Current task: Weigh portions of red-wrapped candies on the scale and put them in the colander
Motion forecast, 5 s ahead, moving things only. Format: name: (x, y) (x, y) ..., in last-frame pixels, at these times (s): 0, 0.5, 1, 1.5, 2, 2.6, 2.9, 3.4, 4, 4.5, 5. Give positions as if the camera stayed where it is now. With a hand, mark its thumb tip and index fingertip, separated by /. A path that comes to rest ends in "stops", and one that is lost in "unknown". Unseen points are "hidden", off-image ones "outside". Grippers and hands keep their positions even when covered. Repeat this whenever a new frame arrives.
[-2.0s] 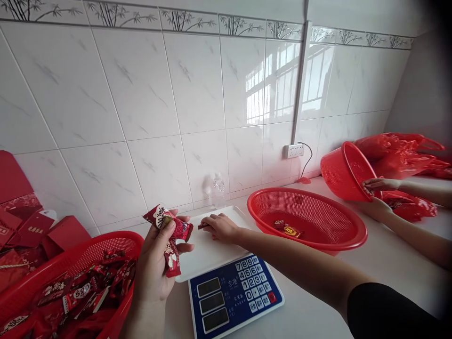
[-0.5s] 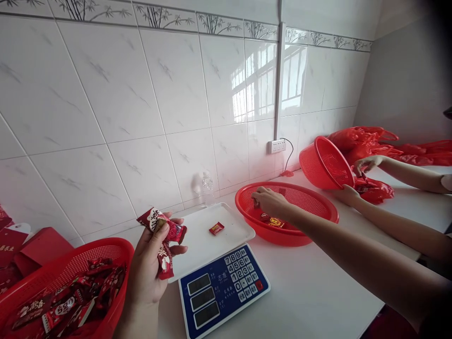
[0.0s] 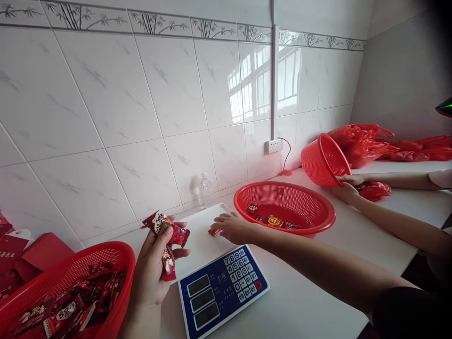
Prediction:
bunch of red-wrapped candies: (167, 239) (174, 239) (197, 241) (188, 237) (196, 240) (175, 252) (179, 249) (189, 250) (202, 237) (198, 237) (205, 237)
red candy with gold end: hidden hidden hidden hidden (200, 234) (217, 218) (221, 226) hidden hidden hidden hidden
left hand: (175, 225)/(172, 215) (180, 226)/(180, 220) (206, 234)/(204, 227) (191, 229)/(188, 226) (200, 233)/(193, 224) (176, 228)/(176, 221) (174, 235)/(175, 217) (186, 229)/(180, 220) (185, 227)/(180, 220) (189, 229)/(186, 222) (208, 242)/(208, 231)
right hand: (219, 234)/(210, 229) (228, 217)/(224, 217) (207, 223)/(202, 218) (209, 215)/(206, 210) (207, 222)/(203, 219) (220, 211)/(215, 209) (219, 218)/(211, 221) (198, 238)/(199, 237) (208, 236)/(204, 238) (209, 240)/(198, 235) (210, 233)/(203, 230)

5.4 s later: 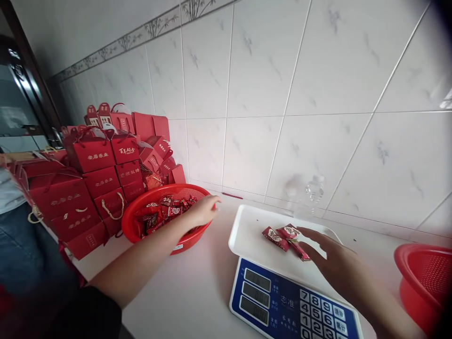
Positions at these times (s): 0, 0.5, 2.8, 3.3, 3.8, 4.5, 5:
left hand: (221, 210)/(225, 206) (173, 207)/(172, 203) (190, 228)/(190, 210) (192, 222)/(192, 214) (187, 207)/(185, 203) (181, 189)/(180, 188) (194, 206)/(193, 202)

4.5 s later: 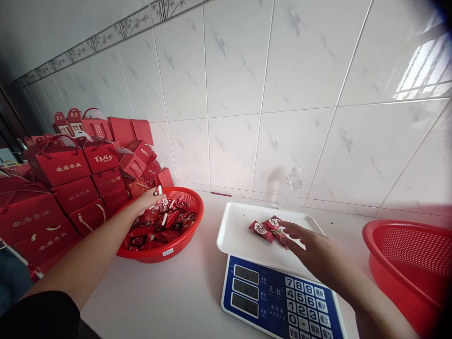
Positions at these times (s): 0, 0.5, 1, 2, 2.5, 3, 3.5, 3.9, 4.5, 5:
handful of red and white candies: hidden hidden (174, 211) (244, 213) (228, 206) (235, 211) (256, 226) (249, 231) (249, 229) (237, 218)
large red candy packet with cartoon print: hidden hidden hidden (268, 223) (309, 221) (291, 227) hidden hidden hidden hidden
red candy with white lettering: hidden hidden hidden hidden hidden hidden hidden (288, 220) (280, 226) (282, 225)
left hand: (167, 193)/(166, 193) (182, 210)/(181, 205) (182, 215)/(181, 212) (262, 213)/(253, 206) (241, 198)/(232, 195) (248, 204)/(239, 198) (277, 230)/(270, 222) (246, 200)/(259, 211) (266, 218)/(260, 221) (247, 204)/(245, 209)
right hand: (282, 234)/(276, 223) (280, 234)/(275, 224) (279, 235)/(274, 225) (263, 239)/(262, 203) (313, 223)/(313, 213) (297, 235)/(291, 229) (277, 229)/(267, 223) (295, 216)/(290, 215) (289, 220)/(285, 213) (287, 227)/(279, 215)

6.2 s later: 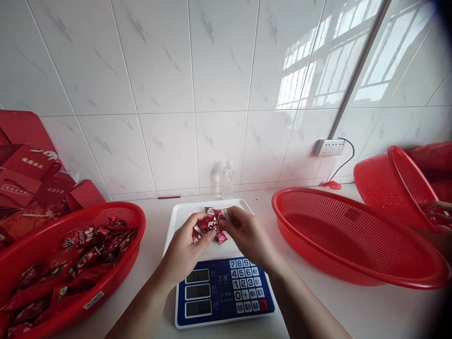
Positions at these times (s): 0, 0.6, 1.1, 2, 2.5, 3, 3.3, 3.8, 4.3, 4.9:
bunch of red-wrapped candies: (206, 227) (206, 227) (206, 227) (206, 227) (206, 227) (206, 227) (206, 227) (206, 227) (206, 227) (221, 213)
red candy with gold end: (221, 237) hidden hidden hidden (223, 231) (313, 197) (385, 264) stops
handful of red and white candies: (206, 227) (205, 239) (209, 225) (168, 213) (175, 215) stops
left hand: (214, 230)/(213, 219) (195, 219)/(191, 200) (221, 235)/(220, 213) (175, 204)/(174, 197) (181, 206)/(178, 197) (184, 207)/(181, 198) (187, 208)/(183, 198) (186, 206)/(184, 198) (185, 206)/(183, 200) (184, 208)/(184, 202)
right hand: (219, 219)/(226, 228) (218, 233)/(220, 237) (209, 229)/(210, 231) (230, 229)/(217, 223) (223, 234)/(223, 241) (323, 192)/(321, 192) (287, 185)/(283, 181) (216, 227)/(214, 232) (201, 254)/(197, 242) (222, 216)/(223, 217)

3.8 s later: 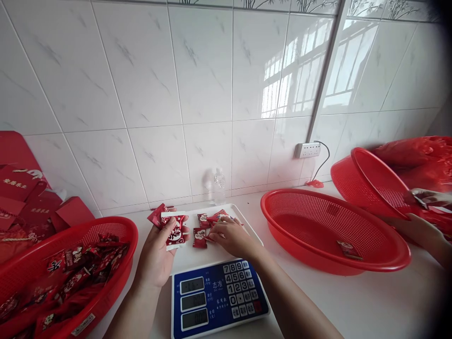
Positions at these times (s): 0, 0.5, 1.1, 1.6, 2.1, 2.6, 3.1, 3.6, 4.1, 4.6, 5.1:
bunch of red-wrapped candies: (200, 238) (200, 238) (211, 219) (330, 236) (344, 245) stops
red candy with white emblem: (203, 219) (203, 219) (203, 219) (203, 219) (203, 219) (203, 219) (203, 219) (203, 222) (247, 195) (297, 214) (297, 214)
handful of red and white candies: (169, 227) (169, 227) (169, 227) (172, 227) (170, 227) (168, 227) (163, 227) (159, 226) (160, 228) (164, 227) (166, 227)
large red candy packet with cartoon print: (225, 218) (225, 218) (225, 218) (225, 218) (225, 218) (204, 235) (200, 241) stops
red candy with white lettering: (211, 227) (211, 227) (211, 227) (211, 227) (205, 231) hidden hidden hidden (191, 225) stops
left hand: (177, 216)/(175, 208) (175, 216)/(174, 209) (175, 217)/(175, 212) (179, 218)/(179, 214) (177, 217)/(177, 213) (175, 217)/(175, 213) (170, 217)/(172, 211) (167, 216)/(168, 210) (168, 217)/(168, 209) (173, 218)/(171, 209) (173, 218)/(171, 209)
right hand: (208, 234)/(207, 239) (195, 263)/(191, 251) (213, 223)/(214, 224) (277, 189)/(286, 179) (213, 234)/(211, 227) (209, 233)/(206, 229) (221, 232)/(200, 224) (207, 223)/(206, 223) (246, 195)/(254, 199) (248, 192)/(251, 181) (196, 257)/(190, 236)

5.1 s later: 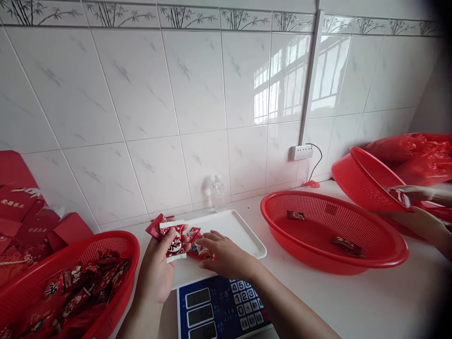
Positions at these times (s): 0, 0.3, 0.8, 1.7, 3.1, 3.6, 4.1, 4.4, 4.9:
handful of red and white candies: (169, 237) (170, 237) (171, 238) (172, 237) (160, 237) (176, 239) (201, 246) (193, 240) (190, 232)
large red candy packet with cartoon print: (201, 250) (204, 250) (203, 244) (304, 191) (338, 245) stops
red candy with white lettering: (194, 234) (194, 234) (194, 234) (194, 234) hidden (277, 197) (281, 217) stops
left hand: (176, 228)/(173, 219) (177, 227)/(174, 217) (179, 227)/(176, 220) (178, 227)/(175, 219) (165, 226)/(165, 215) (180, 230)/(180, 219) (210, 248)/(210, 238) (198, 241)/(194, 229) (194, 236)/(186, 222)
right hand: (200, 267)/(193, 245) (210, 266)/(197, 250) (210, 255)/(200, 240) (307, 190)/(302, 190) (198, 246)/(194, 245) (284, 196)/(277, 195) (205, 231)/(201, 225) (219, 220)/(216, 222) (220, 225)/(216, 207)

